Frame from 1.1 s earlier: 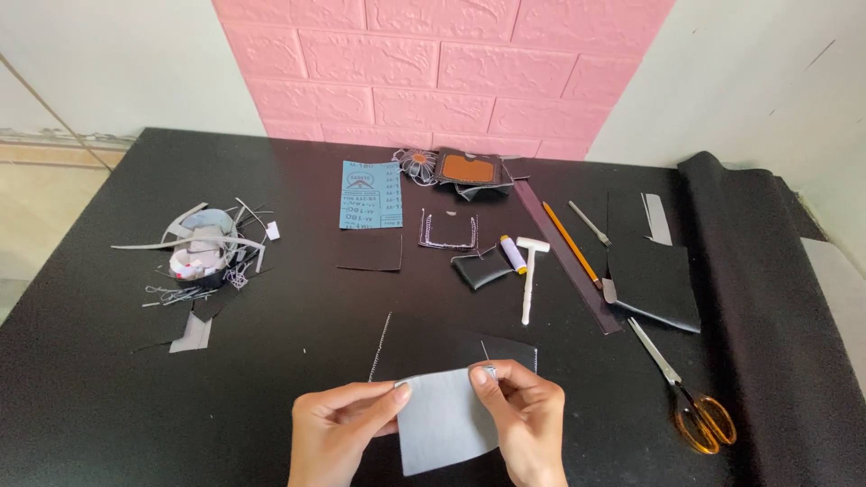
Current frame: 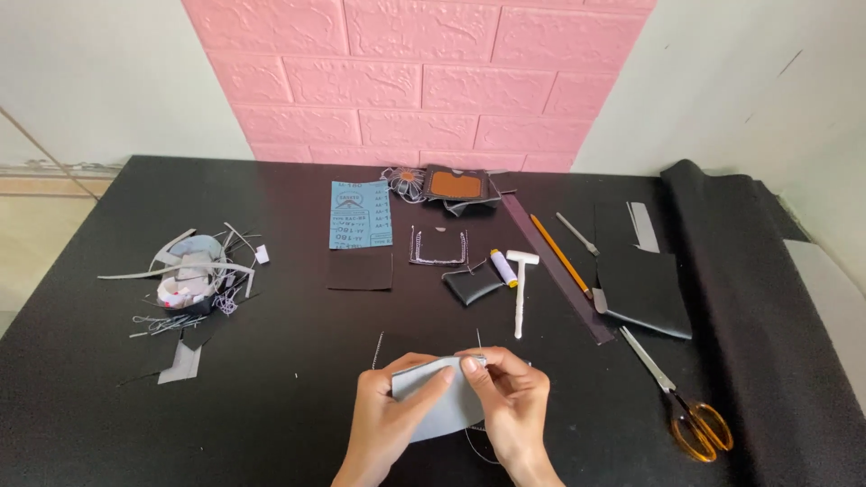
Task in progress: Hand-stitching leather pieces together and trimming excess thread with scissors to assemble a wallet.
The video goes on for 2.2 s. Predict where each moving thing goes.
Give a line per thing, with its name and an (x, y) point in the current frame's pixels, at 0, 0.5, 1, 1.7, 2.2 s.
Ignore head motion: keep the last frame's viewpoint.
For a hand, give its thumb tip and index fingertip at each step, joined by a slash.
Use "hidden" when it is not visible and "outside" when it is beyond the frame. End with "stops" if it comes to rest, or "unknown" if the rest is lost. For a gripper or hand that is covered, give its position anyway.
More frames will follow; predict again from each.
folded grey leather piece: (441, 398) (455, 407) (449, 397) (456, 406) (468, 413)
left hand: (449, 374)/(455, 377) (458, 377)/(463, 375) (450, 372)/(456, 356) (463, 375)/(468, 369) (486, 381)/(490, 366)
right hand: (465, 361)/(458, 360) (468, 365)/(460, 366) (464, 366)/(461, 358) (478, 364)/(472, 371) (495, 368)/(489, 363)

